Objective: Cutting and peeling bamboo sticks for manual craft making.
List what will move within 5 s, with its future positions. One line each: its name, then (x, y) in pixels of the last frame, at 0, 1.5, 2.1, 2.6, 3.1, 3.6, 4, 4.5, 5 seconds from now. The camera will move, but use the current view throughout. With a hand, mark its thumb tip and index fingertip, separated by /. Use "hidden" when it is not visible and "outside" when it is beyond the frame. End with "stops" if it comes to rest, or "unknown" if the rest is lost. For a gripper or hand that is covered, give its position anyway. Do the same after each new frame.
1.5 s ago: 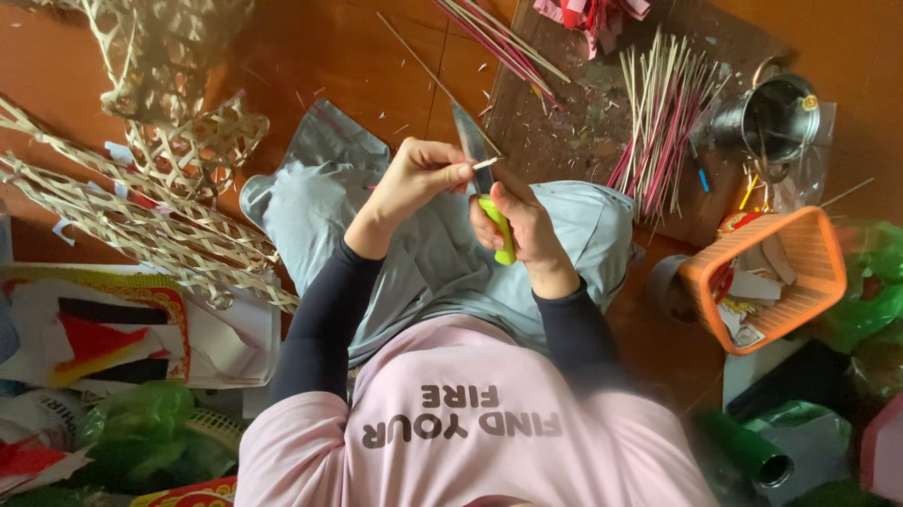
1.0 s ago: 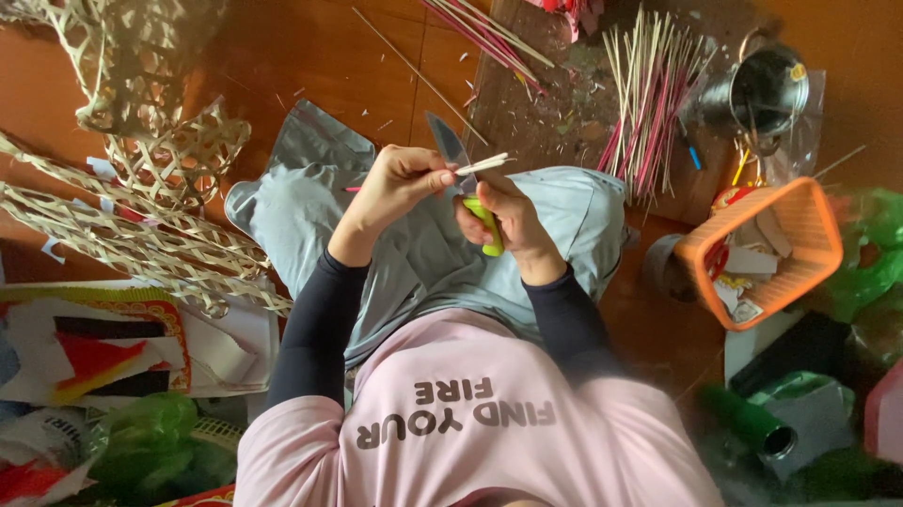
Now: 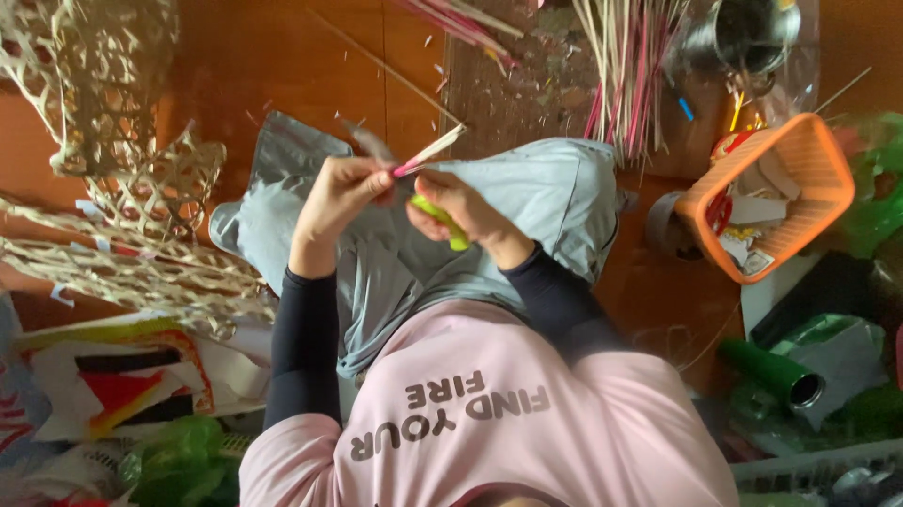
knife with lime-green handle: (408, 189) (425, 168) (416, 177) (415, 178) (407, 176) (414, 184) (407, 231) (440, 121) (446, 160)
pink bamboo stick with pale tip: (395, 173) (457, 116) (482, 95) (494, 87) (452, 81) (402, 89) (360, 99) (404, 132) (334, 110)
left hand: (388, 177)/(393, 184) (393, 165)/(401, 171) (395, 165)/(399, 173) (395, 164)/(395, 178) (387, 161)/(391, 181) (382, 140)/(362, 121) (362, 129)/(360, 122) (404, 155)/(407, 151) (336, 106)/(341, 106)
right hand: (424, 179)/(398, 187) (440, 154)/(430, 182) (426, 162)/(388, 151) (427, 163)/(387, 158) (414, 161)/(378, 152) (409, 168)/(417, 194) (390, 211)/(400, 224) (417, 130)/(412, 137) (427, 155)/(426, 146)

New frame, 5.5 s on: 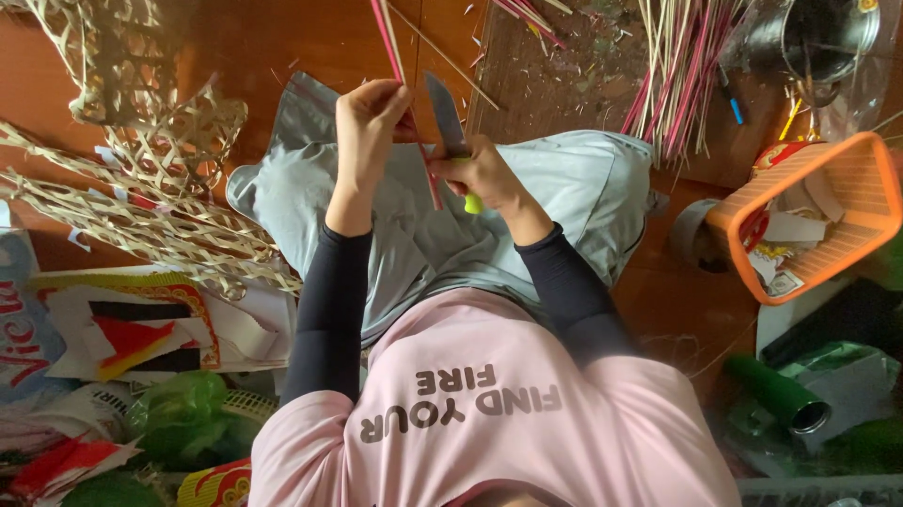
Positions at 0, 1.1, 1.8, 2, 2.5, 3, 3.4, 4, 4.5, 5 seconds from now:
knife with lime-green handle: (457, 146) (514, 105) (614, 134) (589, 140) (529, 153) (471, 165) (411, 112) (426, 157) stops
pink bamboo stick with pale tip: (405, 93) (419, 122) (608, 56) (715, 63) hidden hidden hidden hidden hidden hidden
pale bamboo stick: (435, 49) (435, 49) (435, 49) (435, 49) (406, 28) (341, 135) (323, 150) (353, 147) (359, 143) (366, 139)
left hand: (404, 86)/(410, 85) (411, 143)/(418, 146) (422, 108)/(415, 85) (373, 123)/(377, 114) (383, 133)/(386, 130) (296, 54)/(298, 39) (365, 109)/(365, 95) (396, 133)/(392, 111) (400, 133)/(397, 114) (402, 137)/(400, 113)
right hand: (432, 166)/(436, 173) (498, 110)/(500, 123) (607, 131)/(597, 150) (682, 125)/(690, 127) (481, 94)/(488, 91) (464, 181)/(469, 177) (382, 118)/(391, 111) (426, 150)/(402, 128) stops

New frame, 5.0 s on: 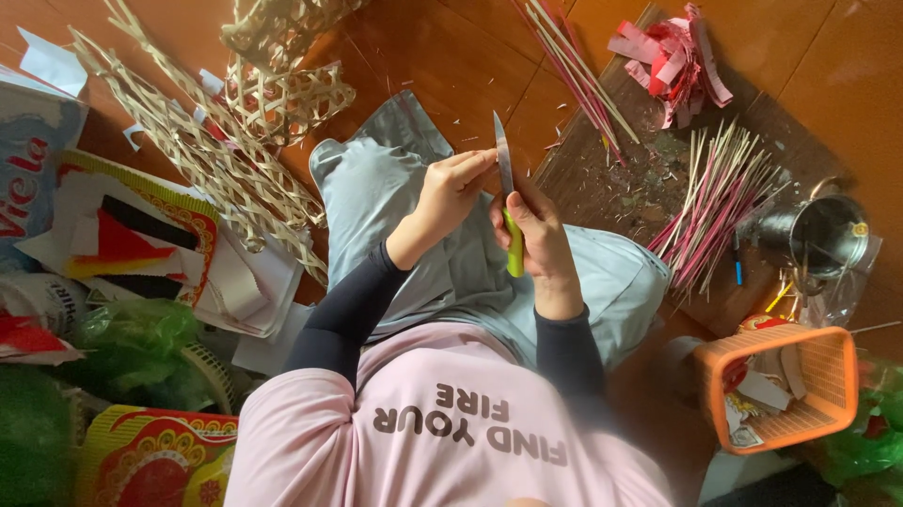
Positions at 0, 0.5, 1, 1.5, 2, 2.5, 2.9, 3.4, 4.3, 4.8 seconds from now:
knife with lime-green handle: (509, 197) (507, 197) (509, 196) (512, 197) (520, 193) (579, 221) (576, 250) (569, 247) (555, 256) (537, 262)
pale bamboo stick: (497, 163) (497, 164) hidden hidden hidden (504, 182) (521, 190) (498, 188) (480, 204) (450, 237)
left hand: (486, 171)/(498, 152) (488, 176)/(499, 155) (493, 183)/(502, 159) (497, 186)/(503, 159) (505, 193)/(511, 163) (545, 196)/(546, 193) (563, 234)/(565, 225) (542, 232)/(543, 221) (528, 244)/(522, 235) (527, 259)/(521, 252)
right hand: (515, 194)/(499, 162) (511, 195)/(503, 163) (514, 194)/(508, 173) (520, 189)/(516, 179) (531, 184)/(526, 185) (602, 225)/(562, 173) (594, 257)/(567, 200) (585, 259)/(562, 203) (570, 271)/(542, 217) (557, 269)/(514, 248)

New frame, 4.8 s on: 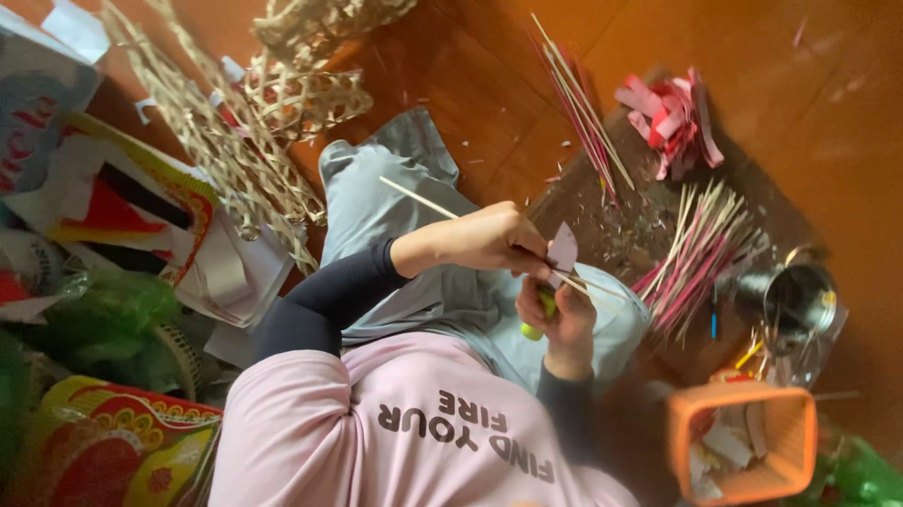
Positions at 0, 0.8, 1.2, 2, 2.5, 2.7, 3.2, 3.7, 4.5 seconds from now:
knife with lime-green handle: (550, 282) (554, 268) (548, 265) (544, 263) (530, 261) (547, 261) (533, 259) (501, 253) (546, 248)
pale bamboo stick: (498, 237) (527, 243) (540, 243) (626, 248) (654, 250) (683, 250) (691, 236) (648, 157) (519, 108)
left hand: (542, 276)/(536, 270) (530, 257)/(526, 260) (528, 252)/(513, 258) (525, 241)/(518, 248) (533, 238)/(520, 242) (529, 237)/(520, 241) (526, 230)/(520, 235) (534, 205)/(541, 184) (527, 166)/(531, 167)
right hand: (569, 290)/(528, 266) (578, 271)/(554, 222) (570, 265)/(545, 220) (567, 258)/(546, 220) (551, 253)/(522, 218) (573, 255)/(545, 214) (559, 247)/(532, 208) (497, 226)/(491, 233) (533, 241)/(527, 262)

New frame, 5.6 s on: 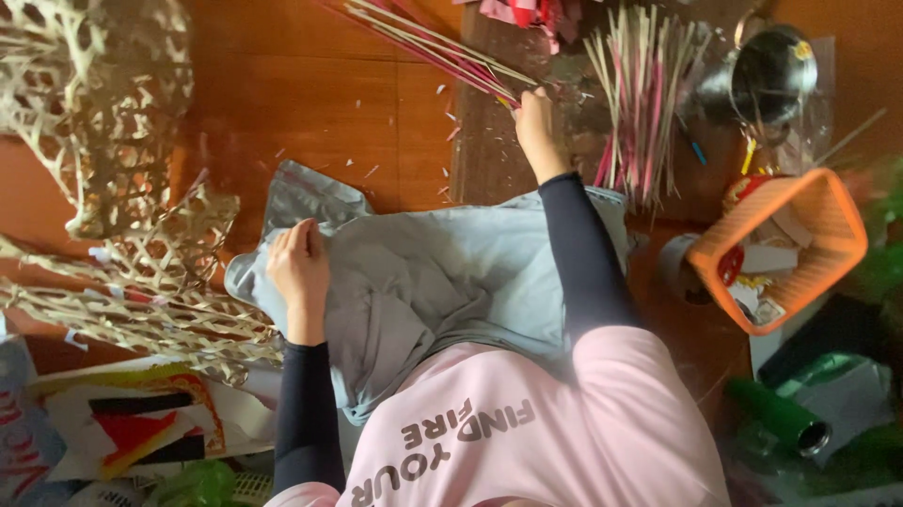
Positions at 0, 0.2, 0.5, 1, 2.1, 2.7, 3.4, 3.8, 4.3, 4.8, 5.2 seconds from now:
knife with lime-green handle: (518, 107) (507, 128) (490, 162) (459, 224) (410, 235) (414, 235) (411, 234) (418, 225) (407, 235) (409, 245) (407, 244)
pink bamboo stick with pale tip: hidden (429, 50) (434, 71) (349, 184) (391, 210) (393, 210) (393, 210) (401, 207) (392, 217) (382, 237) (380, 234)
left hand: (311, 225)/(310, 223) (315, 226)/(312, 223) (311, 223)/(309, 220) (282, 145)/(274, 128) (382, 213)/(380, 197) (386, 212)/(384, 196) (388, 222)/(391, 200) (400, 213)/(407, 198) (391, 217)/(400, 217) (396, 219)/(404, 222) (394, 220)/(406, 221)
right hand: (518, 106)/(523, 102) (528, 90)/(522, 99) (514, 132)/(518, 136) (442, 237)/(444, 236) (420, 228)/(387, 200) (421, 228)/(392, 200) (416, 228)/(392, 211) (421, 216)/(398, 198) (412, 230)/(389, 209) (404, 236)/(390, 229) (404, 237)/(393, 215)

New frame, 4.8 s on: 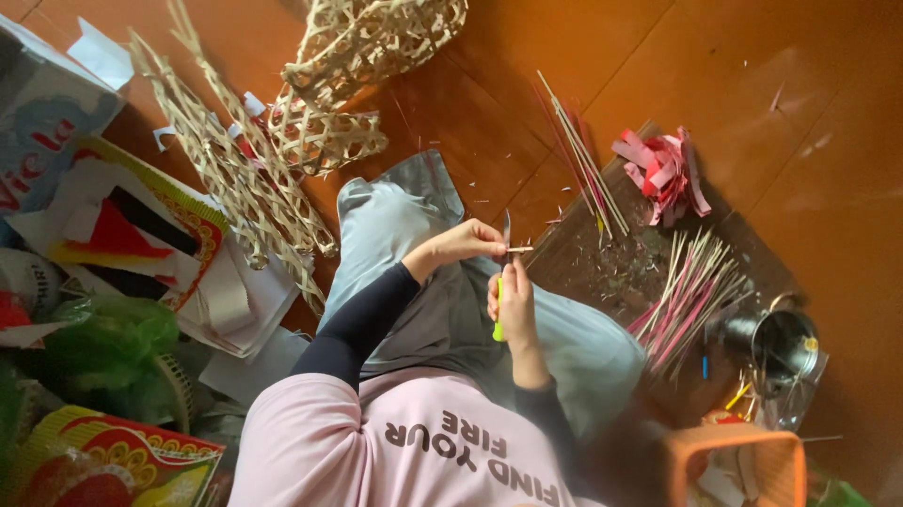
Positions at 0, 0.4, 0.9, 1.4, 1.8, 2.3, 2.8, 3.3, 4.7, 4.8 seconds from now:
knife with lime-green handle: (502, 275) (495, 272) (519, 270) (499, 273) (521, 269) (525, 268) (525, 265) (509, 271) (658, 216) (651, 212)
pink bamboo stick with pale tip: (480, 252) (478, 249) (516, 244) (514, 248) (538, 251) (575, 249) (597, 240) (584, 225) hidden hidden
left hand: (504, 248)/(504, 256) (501, 248)/(503, 256) (501, 244)/(501, 257) (499, 249)/(498, 261) (500, 250)/(503, 259) (503, 253)/(506, 258) (503, 254)/(506, 258) (501, 251)/(498, 254) (454, 208)/(458, 202) (452, 213)/(457, 203)
right hand: (506, 265)/(496, 252) (500, 266)/(500, 244) (533, 259)/(516, 283) (507, 265)/(495, 254) (536, 260)/(518, 271) (538, 262)/(523, 267) (540, 258)/(525, 241) (518, 259)/(497, 269) (648, 223)/(657, 218) (652, 219)/(654, 209)

